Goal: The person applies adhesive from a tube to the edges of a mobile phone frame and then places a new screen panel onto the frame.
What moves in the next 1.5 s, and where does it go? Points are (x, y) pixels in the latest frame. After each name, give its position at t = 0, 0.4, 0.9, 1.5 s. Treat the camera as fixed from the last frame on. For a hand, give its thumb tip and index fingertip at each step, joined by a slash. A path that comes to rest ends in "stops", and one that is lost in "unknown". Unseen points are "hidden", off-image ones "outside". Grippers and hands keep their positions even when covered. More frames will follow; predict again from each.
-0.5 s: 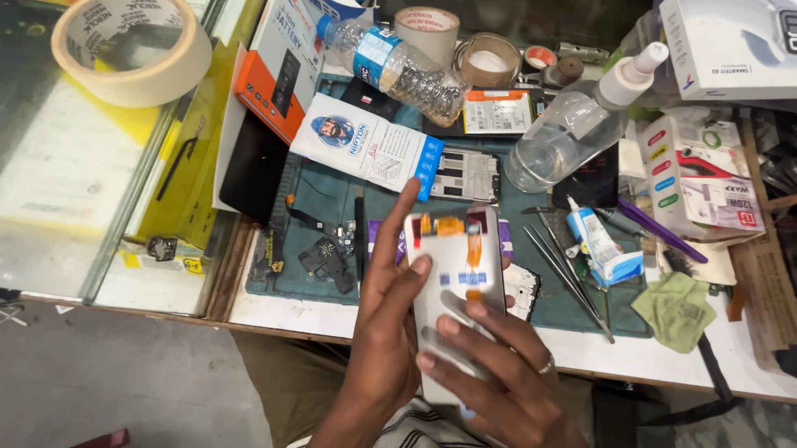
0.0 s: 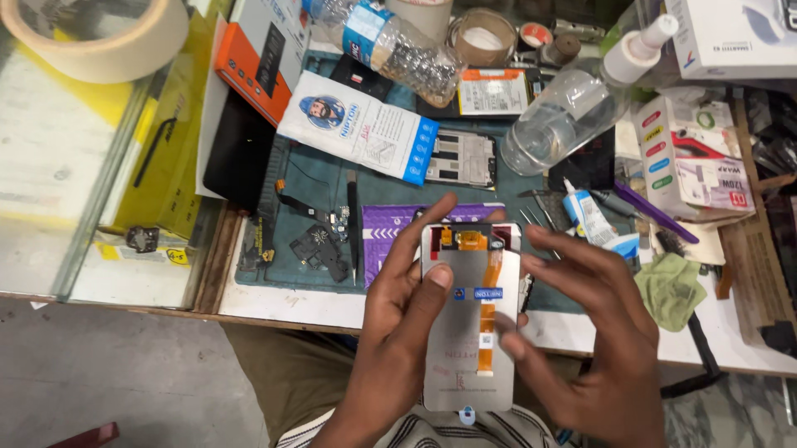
phone screen panel with orange flex cable: (470, 317) (463, 311) (464, 301) (475, 286)
left hand: (448, 268)/(449, 201) (445, 272)/(443, 207) (451, 290)/(444, 201) (450, 282)/(446, 198)
right hand: (504, 331)/(526, 267) (486, 321)/(493, 270) (489, 303)/(509, 268) (466, 282)/(505, 231)

